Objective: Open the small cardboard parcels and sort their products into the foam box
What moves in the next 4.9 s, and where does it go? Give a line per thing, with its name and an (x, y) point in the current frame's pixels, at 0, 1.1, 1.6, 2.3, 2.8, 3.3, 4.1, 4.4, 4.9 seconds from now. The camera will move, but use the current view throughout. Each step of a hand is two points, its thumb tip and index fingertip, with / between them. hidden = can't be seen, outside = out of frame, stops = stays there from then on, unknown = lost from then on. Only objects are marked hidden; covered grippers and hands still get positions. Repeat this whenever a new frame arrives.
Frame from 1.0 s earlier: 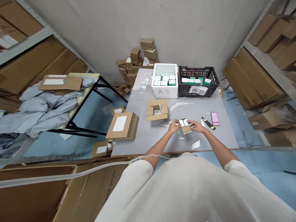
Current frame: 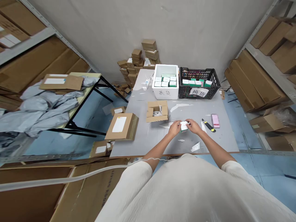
small white and green product box: (184, 126) (182, 127) (181, 123) (170, 76) (162, 70) (162, 72) (161, 75) stops
open cardboard box with packing inside: (157, 112) (157, 112) (157, 112) (157, 113) (158, 115) (158, 115) (160, 115) (161, 115) (165, 121)
left hand: (180, 124)/(182, 122) (178, 123)/(180, 122) (175, 122)/(177, 120) (160, 114)/(163, 113) (159, 115)/(162, 114) (158, 116)/(162, 115) (153, 122)/(152, 118) (155, 122)/(152, 116) (158, 131)/(154, 122)
right hand: (187, 124)/(185, 121) (183, 131)/(182, 124) (183, 127)/(181, 122) (175, 81)/(178, 73) (163, 73)/(166, 68) unknown

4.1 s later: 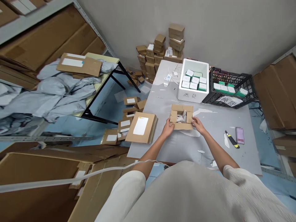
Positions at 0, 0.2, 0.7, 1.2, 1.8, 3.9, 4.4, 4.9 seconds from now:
open cardboard box with packing inside: (181, 117) (183, 118) (188, 127) (179, 124) (113, 126) hidden hidden hidden
taped cardboard parcel with white label: (142, 128) (142, 128) (142, 128) (142, 128) (142, 128) (193, 134) (191, 134) (190, 133)
left hand: (173, 123)/(171, 118) (175, 125)/(172, 117) (179, 136)/(176, 126) (168, 137)/(162, 124) (114, 144)/(95, 139) (183, 137)/(181, 128) (182, 138)/(175, 129) unknown
right hand: (192, 120)/(192, 118) (193, 122)/(193, 118) (199, 133)/(199, 125) (191, 132)/(191, 122) (127, 130)/(130, 115) (192, 141)/(193, 138) (198, 130)/(197, 125) (200, 131)/(201, 127)

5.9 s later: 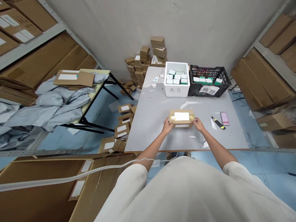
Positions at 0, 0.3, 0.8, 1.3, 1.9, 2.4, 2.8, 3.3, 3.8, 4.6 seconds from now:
taped cardboard parcel with white label: (182, 118) (182, 119) (182, 122) (182, 121) (182, 121) (184, 117) (184, 119) (179, 117) (169, 117) (178, 114)

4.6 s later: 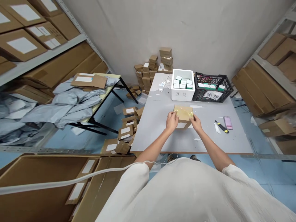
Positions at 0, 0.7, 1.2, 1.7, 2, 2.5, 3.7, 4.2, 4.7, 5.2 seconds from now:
taped cardboard parcel with white label: (183, 117) (197, 118) (191, 119) (185, 122) (190, 123) (191, 124) (185, 124) (187, 124) (190, 123) (190, 123)
black and yellow utility knife: (222, 127) (222, 127) (222, 127) (222, 127) (222, 127) (222, 127) (218, 127) (217, 126) (206, 121) (194, 120)
left hand: (177, 117)/(177, 112) (192, 121)/(192, 116) (187, 121)/(183, 115) (176, 126)/(175, 122) (182, 127)/(181, 122) (183, 128)/(182, 122) (184, 129)/(183, 125) (185, 129)/(185, 124) (187, 129)/(188, 124) (185, 133)/(189, 125)
right hand: (190, 119)/(189, 115) (205, 118)/(204, 114) (199, 123)/(200, 120) (193, 126)/(194, 122) (199, 127)/(200, 124) (200, 129)/(201, 125) (213, 127)/(214, 126) (216, 128)/(217, 127) (205, 122)/(203, 120) (194, 122)/(192, 120)

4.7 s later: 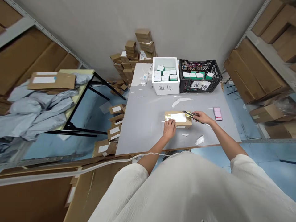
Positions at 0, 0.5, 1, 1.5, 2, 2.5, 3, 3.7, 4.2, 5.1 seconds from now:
black and yellow utility knife: (193, 116) (180, 116) (179, 116) (179, 116) (179, 117) (182, 116) (196, 115) (200, 118) (195, 117) (199, 124)
left hand: (175, 126)/(176, 120) (173, 129)/(176, 121) (174, 130)/(177, 122) (174, 130)/(177, 121) (174, 130)/(177, 121) (173, 130)/(176, 121) (172, 128)/(175, 121) (183, 124)/(183, 118) (182, 127)/(182, 120) (181, 127)/(182, 119)
right hand: (192, 116)/(191, 114) (181, 117)/(179, 116) (179, 117)/(179, 117) (179, 117)/(180, 117) (179, 116)/(179, 117) (184, 116)/(184, 117) (199, 115)/(197, 116) (202, 119)/(199, 118) (197, 117)/(194, 117) (195, 124)/(195, 126)

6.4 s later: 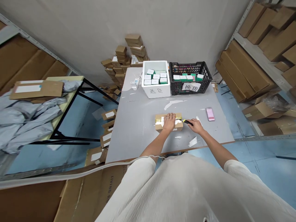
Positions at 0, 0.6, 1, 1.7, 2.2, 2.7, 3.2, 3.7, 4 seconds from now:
taped cardboard parcel with white label: (169, 122) (169, 122) (169, 122) (177, 121) (172, 118) (176, 121) (168, 124) stops
black and yellow utility knife: (188, 123) (191, 119) (188, 116) (187, 116) (184, 124) (188, 117) (186, 125) (189, 121) (187, 121)
left hand: (175, 121)/(176, 114) (173, 121)/(175, 115) (175, 124)/(173, 117) (172, 126)/(172, 119) (175, 122)/(169, 117) (178, 134)/(178, 120) (174, 130)/(176, 122) (174, 131)/(177, 124) (174, 132)/(177, 124)
right hand: (188, 124)/(186, 120) (191, 121)/(189, 117) (187, 118)/(187, 114) (186, 119)/(187, 117) (181, 122)/(182, 122) (185, 117)/(186, 116) (183, 122)/(185, 122) (189, 123)/(189, 123) (188, 121)/(186, 121)

